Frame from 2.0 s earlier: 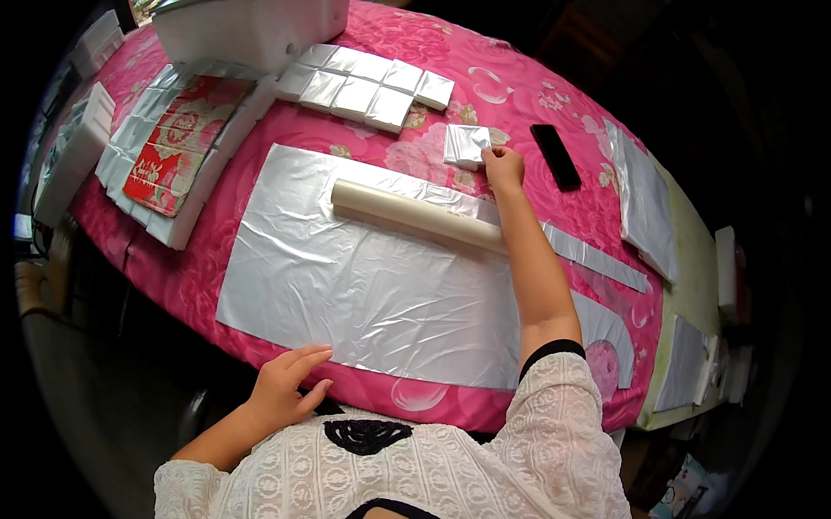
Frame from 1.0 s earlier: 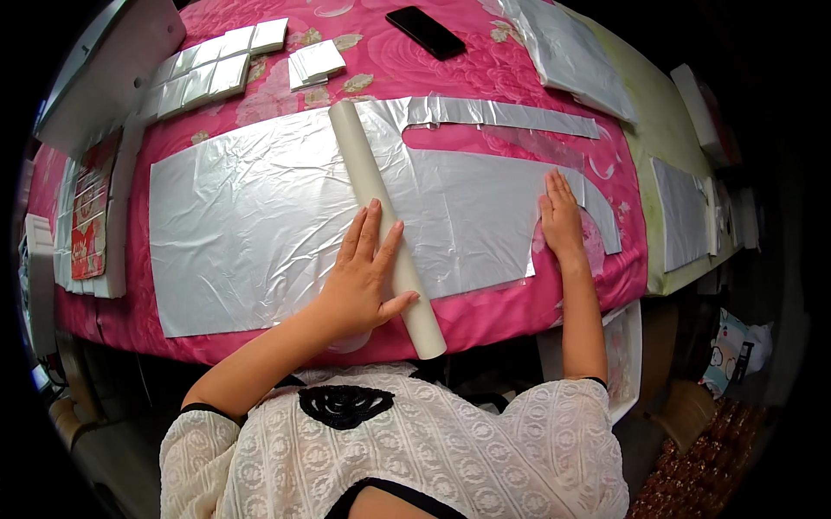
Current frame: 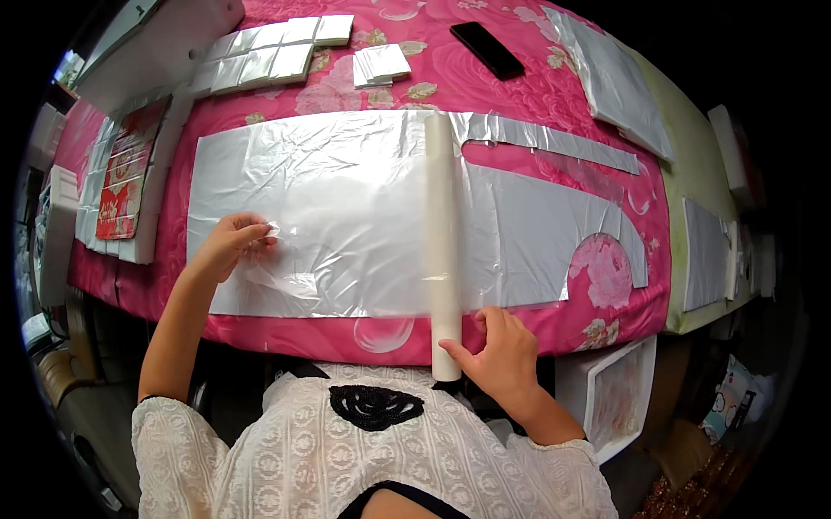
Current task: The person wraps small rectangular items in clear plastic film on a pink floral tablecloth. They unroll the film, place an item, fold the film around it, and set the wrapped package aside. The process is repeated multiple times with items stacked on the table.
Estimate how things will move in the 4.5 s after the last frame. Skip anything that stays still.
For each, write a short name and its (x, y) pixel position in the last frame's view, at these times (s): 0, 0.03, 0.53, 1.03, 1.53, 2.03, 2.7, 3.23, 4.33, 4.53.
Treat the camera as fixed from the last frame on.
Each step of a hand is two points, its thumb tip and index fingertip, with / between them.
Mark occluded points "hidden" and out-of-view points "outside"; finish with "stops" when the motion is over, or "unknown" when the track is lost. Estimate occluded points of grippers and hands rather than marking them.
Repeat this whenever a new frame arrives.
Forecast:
white plastic pipe: (443, 244) (443, 243) (453, 250) (455, 252) (454, 247) (454, 247) (454, 247) (461, 249) (273, 240) (251, 239)
translucent plastic bag: (357, 227) (356, 227) (351, 220) (350, 221) (348, 221) (348, 223) (335, 209) (343, 215) (300, 198) (280, 198)
left hand: (275, 227)/(277, 229) (262, 225)/(264, 226) (335, 230)/(356, 193) (435, 262)/(433, 215) (430, 260)/(431, 212) unknown
right hand: (443, 342)/(472, 325) (445, 344)/(478, 330) (450, 353)/(473, 355) (453, 283)/(471, 295) (479, 117)/(466, 116) (660, 158)/(653, 142) (204, 237)/(224, 189) (442, 247)/(434, 210) (264, 283)/(241, 252) (221, 283)/(205, 257)

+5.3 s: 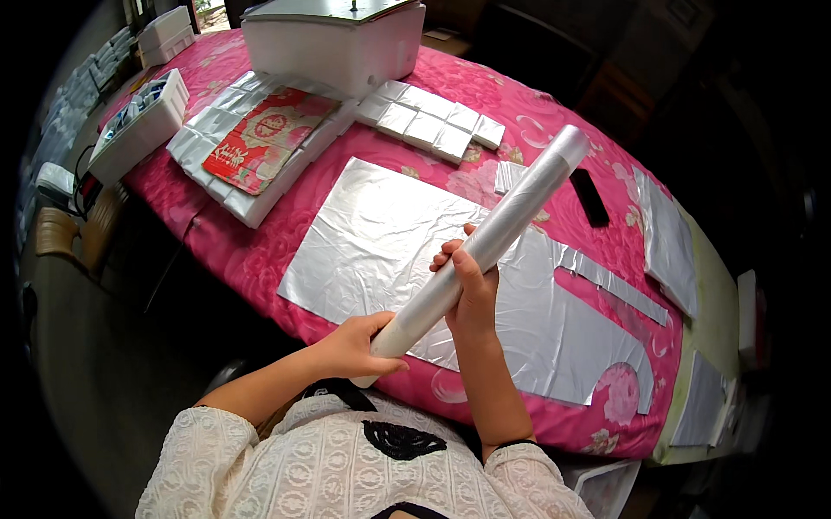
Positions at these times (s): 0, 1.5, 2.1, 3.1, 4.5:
white plastic pipe: (470, 262) (378, 355) (365, 372) (468, 298) (468, 233)
translucent plastic bag: (487, 244) (423, 332) (483, 312) stops
left hand: (405, 370)/(408, 326) (357, 394)/(350, 394) (345, 397)/(346, 391) (428, 411)/(458, 363) (443, 419)/(477, 394)
right hand: (460, 252)/(464, 225) (501, 268)/(497, 273) (557, 269)/(555, 271) (529, 243)/(529, 243) (503, 251)/(497, 223)

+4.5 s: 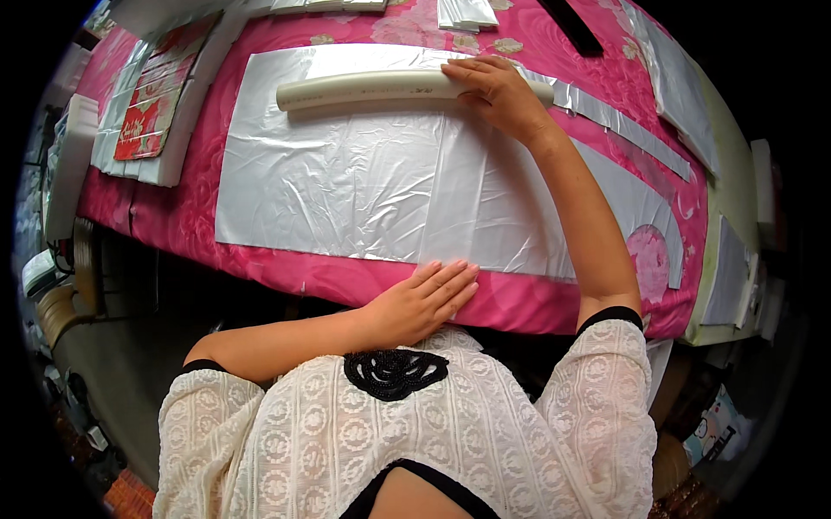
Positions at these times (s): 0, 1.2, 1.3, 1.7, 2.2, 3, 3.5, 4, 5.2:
translucent plastic bag: (457, 182) (462, 195) (463, 181) (466, 171) (464, 176) (460, 208) (456, 187) (467, 189) hidden
left hand: (442, 320)/(474, 284) (427, 245)/(446, 203) (440, 219)/(442, 178) (456, 255)/(458, 192) (438, 220)/(445, 206) (431, 243)/(443, 205) (437, 201)/(410, 153) (478, 234)/(466, 166) (323, 308)/(331, 305)
right hand: (466, 95)/(446, 63) (481, 229)/(474, 216) (481, 208)/(480, 210) (476, 196)/(484, 205) (478, 206)/(470, 171) (478, 225)/(475, 218) (466, 189)/(479, 211) (468, 188)/(479, 210) (296, 319)/(287, 276)

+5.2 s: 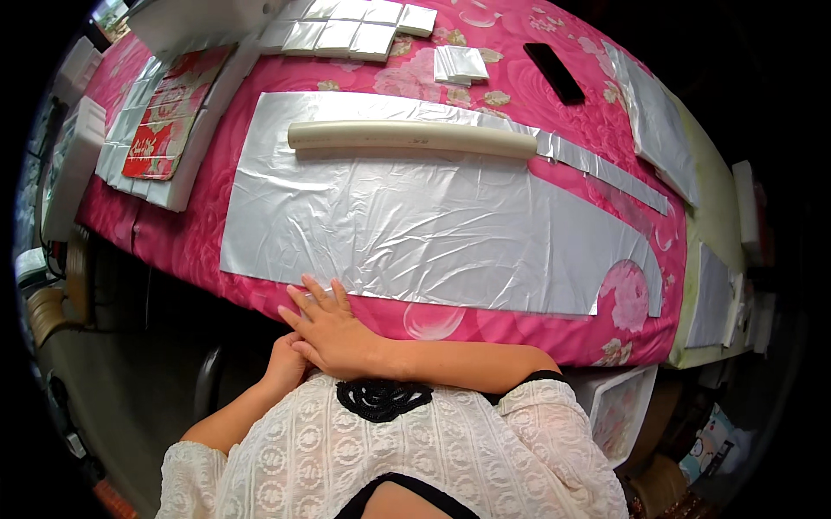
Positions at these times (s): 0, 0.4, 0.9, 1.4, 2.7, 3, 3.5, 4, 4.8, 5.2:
white plastic pipe: (414, 136) (414, 136) (414, 136) (452, 214) (518, 245) (509, 246) (514, 248) stops
translucent plastic bag: hidden (371, 216) (478, 68) stops
translucent plastic bag: (396, 208) (396, 208) (396, 208) (396, 208) (479, 245) (412, 215) (423, 219) (412, 206) (418, 205) (439, 202)
left hand: (320, 339)/(327, 337) (324, 316)/(319, 280) (337, 318)/(341, 283) (419, 298)/(435, 242) (428, 240)/(422, 244) (304, 199)/(305, 199) (380, 191)/(401, 160) (484, 250)/(493, 203) (476, 252)/(487, 203) (483, 251)/(493, 203)
right hand: (296, 347)/(288, 306) (386, 212)/(391, 204) (479, 68)/(493, 65) (481, 286)/(488, 253) (461, 334)/(475, 316) (479, 350)/(506, 340) (491, 349)/(509, 344) (504, 298)/(513, 307) (674, 184)/(665, 166) (640, 106)/(620, 76)

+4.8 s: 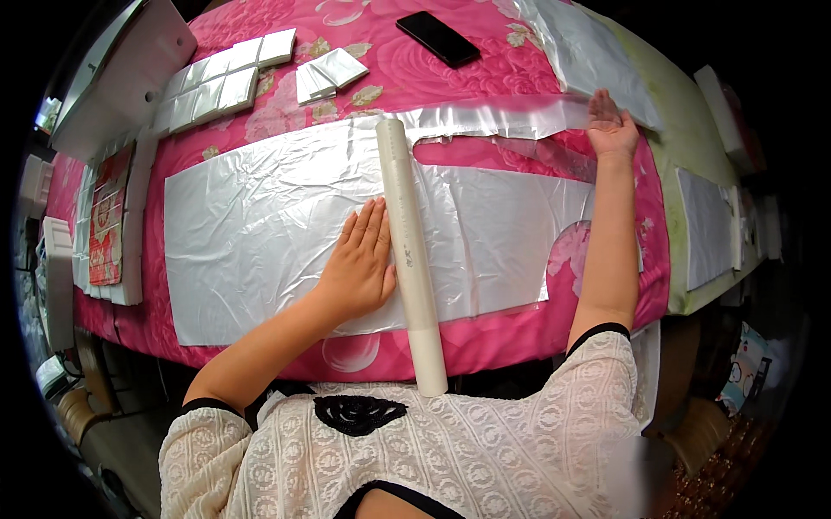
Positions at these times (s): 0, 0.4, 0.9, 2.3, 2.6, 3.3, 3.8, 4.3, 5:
white plastic pipe: (412, 254) (412, 254) (412, 254) (222, 280) (199, 272) (208, 289) (254, 291) (272, 319) (288, 336)
translucent plastic bag: (325, 234) (324, 232) (310, 227) (254, 236) (234, 229) (264, 213) (294, 230) (304, 268) (322, 278)
left hand: (390, 265)/(386, 211) (397, 262)/(392, 208) (410, 262)/(404, 208) (216, 364)/(204, 334) (242, 373)/(198, 342) (209, 404)/(252, 369) (233, 393)/(281, 350) (254, 365)/(273, 374) (269, 397)/(279, 383)
right hand: (625, 110)/(607, 93) (484, 33)/(445, 9) (167, 296)/(168, 266) (241, 304)/(217, 272) (189, 305)/(171, 279) (168, 247)/(184, 216) (217, 257)/(241, 229) (289, 190)/(307, 172) (333, 175)/(342, 178)

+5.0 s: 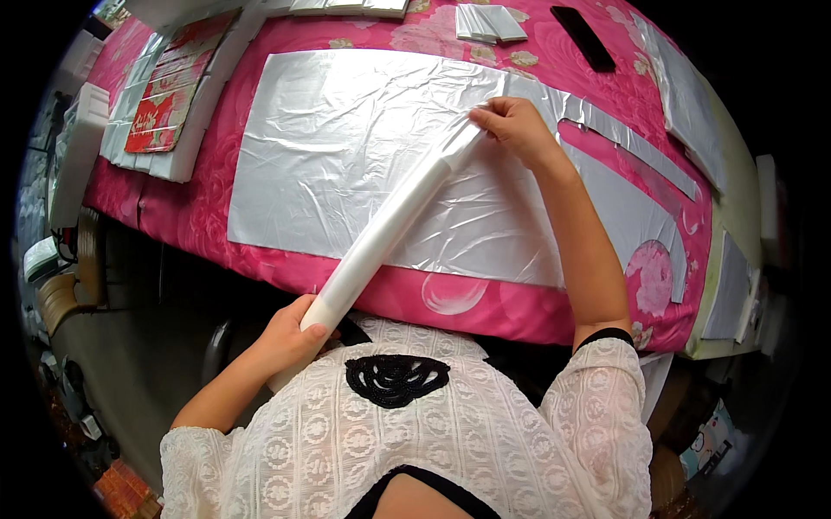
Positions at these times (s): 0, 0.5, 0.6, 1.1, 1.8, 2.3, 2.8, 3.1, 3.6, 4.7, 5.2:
white plastic pipe: (361, 262) (392, 295) (400, 255) (448, 207) (558, 117) (443, 170) (446, 84) stops
translucent plastic bag: (396, 214) (484, 173) (467, 169) (456, 173) (446, 186) (447, 199) (446, 201) (446, 207) (447, 202) (453, 169) (444, 225)
left hand: (330, 325)/(332, 311) (327, 327)/(336, 285) (360, 283)/(367, 236) (422, 325)/(443, 254) (425, 331)/(453, 262) (442, 337)/(461, 278) (416, 318)/(433, 290) (415, 312)/(428, 293) (423, 240)/(437, 202) (428, 211)/(435, 204) (419, 269)/(438, 232)
right hand: (472, 115)/(475, 122) (557, 94)/(554, 100) (522, 91)/(522, 96) (495, 82)/(494, 85) (574, 165)/(579, 134) (466, 183)/(443, 153) (472, 167)/(452, 137) (467, 253)/(441, 229) (468, 227)/(460, 215) (483, 190)/(460, 165) (467, 243)/(455, 230)

